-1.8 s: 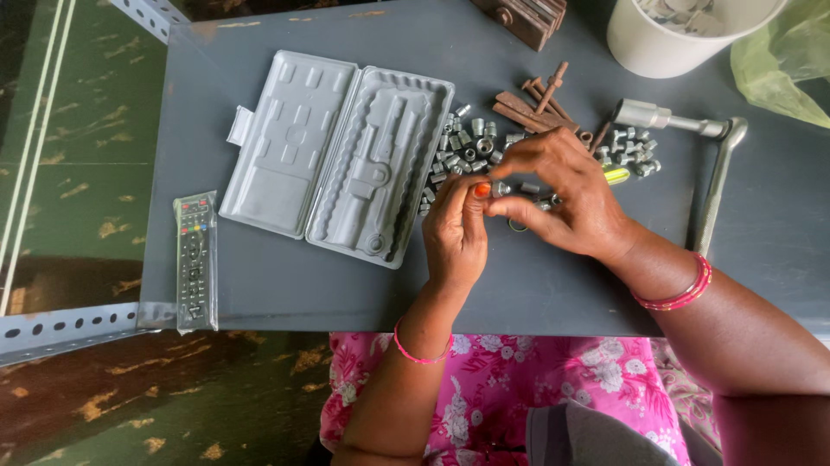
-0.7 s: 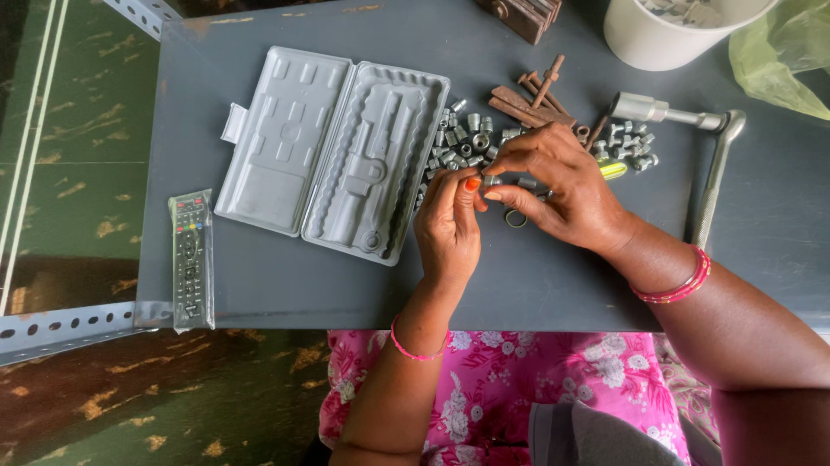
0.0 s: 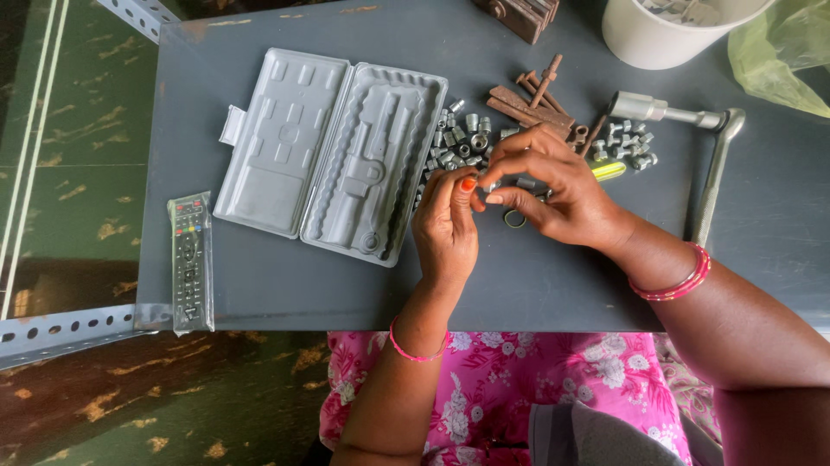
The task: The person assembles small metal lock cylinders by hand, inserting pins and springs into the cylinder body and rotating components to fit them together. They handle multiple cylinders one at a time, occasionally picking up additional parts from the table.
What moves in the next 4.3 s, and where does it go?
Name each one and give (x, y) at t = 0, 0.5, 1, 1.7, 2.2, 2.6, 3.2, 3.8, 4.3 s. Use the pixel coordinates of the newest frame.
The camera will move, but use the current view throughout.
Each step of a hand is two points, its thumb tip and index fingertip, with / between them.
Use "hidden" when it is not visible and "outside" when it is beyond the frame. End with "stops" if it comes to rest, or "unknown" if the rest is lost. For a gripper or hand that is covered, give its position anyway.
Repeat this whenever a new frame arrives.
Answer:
small silver metal cylinder: (488, 188) (483, 190) (485, 190) (523, 165) (657, 142) (657, 153) stops
small silver metal cylinder: hidden hidden hidden hidden hidden hidden hidden (449, 202) (487, 167)
left hand: (468, 178)/(476, 174) (468, 178)/(478, 175) (470, 178)/(480, 169) (475, 177)/(481, 150) (478, 175)/(495, 160) (482, 176)/(497, 162) (375, 199)/(397, 181) (340, 196)/(365, 191) (475, 177)/(470, 155)
right hand: (492, 205)/(486, 174) (502, 188)/(488, 180) (502, 190)/(489, 178) (547, 175)/(533, 158) (664, 138)/(663, 128) (667, 149)/(661, 138) (568, 149)/(561, 136) (463, 235)/(444, 216) (491, 186)/(494, 158)

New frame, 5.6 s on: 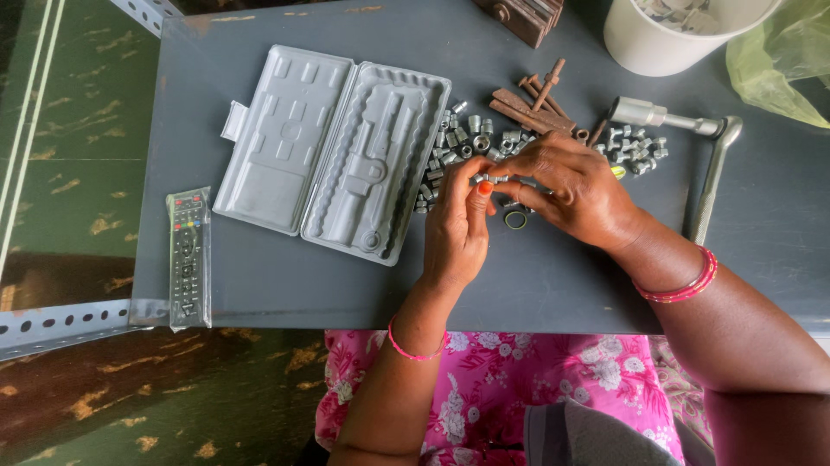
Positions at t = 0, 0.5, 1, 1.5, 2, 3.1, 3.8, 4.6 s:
small silver metal cylinder: (490, 179) (490, 186) (490, 189) (489, 187) (489, 186) (485, 191) (482, 193) (491, 196)
left hand: (485, 181)/(488, 164) (472, 181)/(480, 174) (476, 178)/(486, 179) (471, 177)/(479, 176) (470, 176)/(480, 178) (468, 177)/(478, 176) (465, 176)/(478, 173) (478, 181)/(488, 177)
right hand: (500, 194)/(498, 168) (496, 211)/(500, 175) (488, 208)/(491, 177) (491, 217)/(501, 174) (489, 210)/(491, 174) (491, 205)/(490, 177) (497, 195)/(486, 182) (505, 196)/(495, 188)

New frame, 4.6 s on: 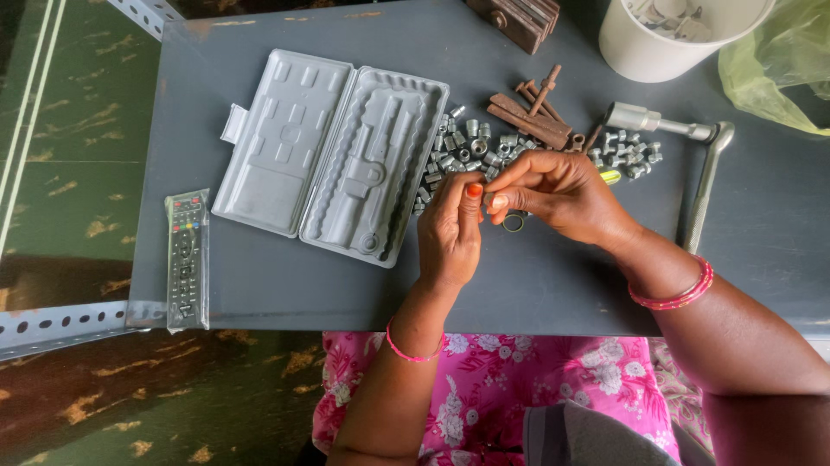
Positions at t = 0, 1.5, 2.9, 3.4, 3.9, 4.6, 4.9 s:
small silver metal cylinder: (488, 199) hidden (655, 174) stops
small silver metal cylinder: hidden hidden (435, 215) (435, 215) (447, 203) (465, 185) (474, 176)
left hand: (476, 184)/(485, 181) (479, 179)/(495, 181) (359, 193)/(366, 176) (328, 203)/(334, 179) (329, 202)/(338, 179) (425, 176)/(434, 162) (469, 181)/(479, 158)
right hand: (502, 199)/(492, 191) (705, 156)/(686, 142) (521, 192)/(512, 169) (460, 236)/(434, 205) (435, 251)/(418, 227) (454, 222)/(443, 200) (491, 179)/(476, 141)

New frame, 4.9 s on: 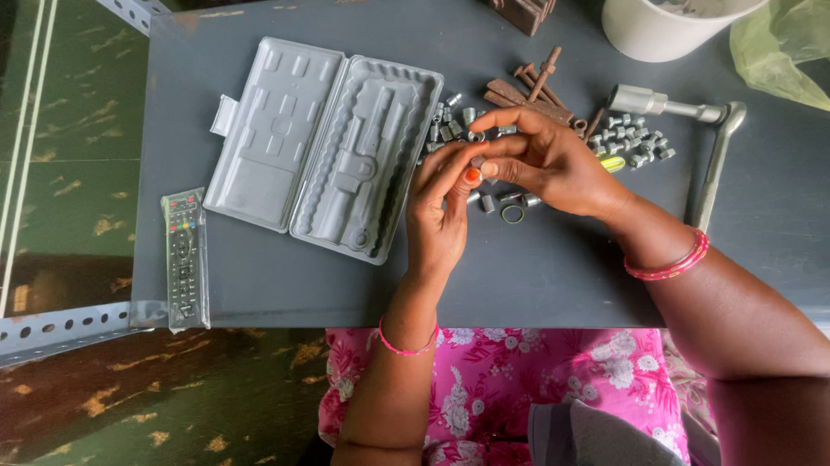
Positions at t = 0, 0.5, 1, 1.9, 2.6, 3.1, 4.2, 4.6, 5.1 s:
small silver metal cylinder: (477, 163) (477, 168) (474, 168) (476, 168) (469, 168) (463, 166) (469, 177) stops
left hand: (471, 168)/(481, 144) (474, 172)/(479, 151) (470, 174)/(475, 154) (468, 172)/(471, 152) (461, 171)/(463, 152) (455, 171)/(456, 152) (456, 171)/(463, 159) (457, 171)/(462, 160) (463, 175)/(456, 152)
right hand: (494, 166)/(478, 127) (491, 168)/(475, 175) (490, 168)/(478, 161) (493, 170)/(475, 159) (489, 171)/(469, 155) (492, 163)/(475, 152) (488, 177)/(477, 169) stops

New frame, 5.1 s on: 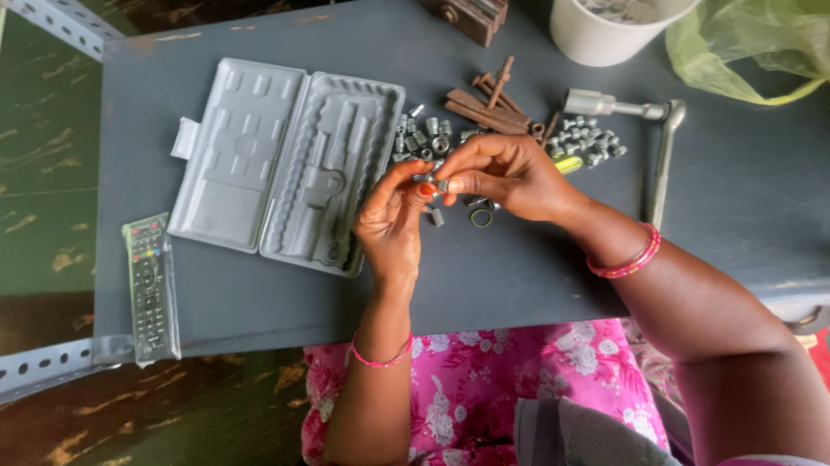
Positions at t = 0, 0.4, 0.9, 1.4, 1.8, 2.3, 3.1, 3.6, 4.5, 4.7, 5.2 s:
small silver metal cylinder: (433, 183) (593, 165) (597, 176) (592, 172) stops
small silver metal cylinder: hidden hidden hidden hidden hidden (453, 172) (440, 167) (440, 171) (434, 175) (436, 179) (437, 173)
left hand: (427, 183)/(418, 161) (411, 172)/(425, 152) (414, 173)/(433, 158) (376, 175)/(390, 153) (328, 190)/(337, 163) (356, 181)/(375, 158) (440, 184)/(434, 162) (432, 179)/(432, 163) (425, 182)/(427, 166) (429, 182)/(429, 164) (423, 179)/(427, 164)
right hand: (453, 183)/(438, 176) (612, 164)/(608, 153) (603, 171)/(617, 164) (548, 136)/(554, 128) (472, 179)/(461, 164) (459, 185)/(452, 162) (446, 180)/(440, 156) (447, 188)/(442, 158) (443, 200)/(432, 165) (442, 196)/(431, 171) (437, 205)/(435, 163)

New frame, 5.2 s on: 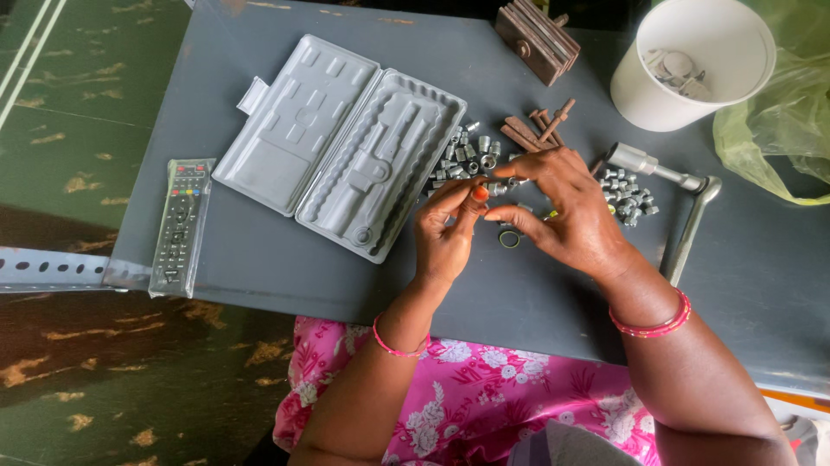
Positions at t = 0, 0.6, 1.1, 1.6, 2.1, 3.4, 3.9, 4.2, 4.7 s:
small silver metal cylinder: (495, 189) (491, 188) (500, 190) (496, 190) (496, 194) (492, 195) (499, 201) (498, 210) (502, 211)
left hand: (483, 190)/(487, 179) (474, 188)/(485, 183) (484, 191)/(491, 184) (482, 190)/(488, 180) (487, 198)/(489, 184) (480, 194)/(486, 182) (490, 196)/(499, 177) (488, 199)/(495, 187) (491, 206)/(497, 190)
right hand: (496, 216)/(508, 177) (495, 218)/(504, 179) (500, 211)/(500, 181) (497, 216)/(505, 177) (498, 215)/(501, 193) (502, 211)/(501, 184) (513, 204)/(505, 193) (513, 210)/(506, 202) (517, 214)/(510, 205)

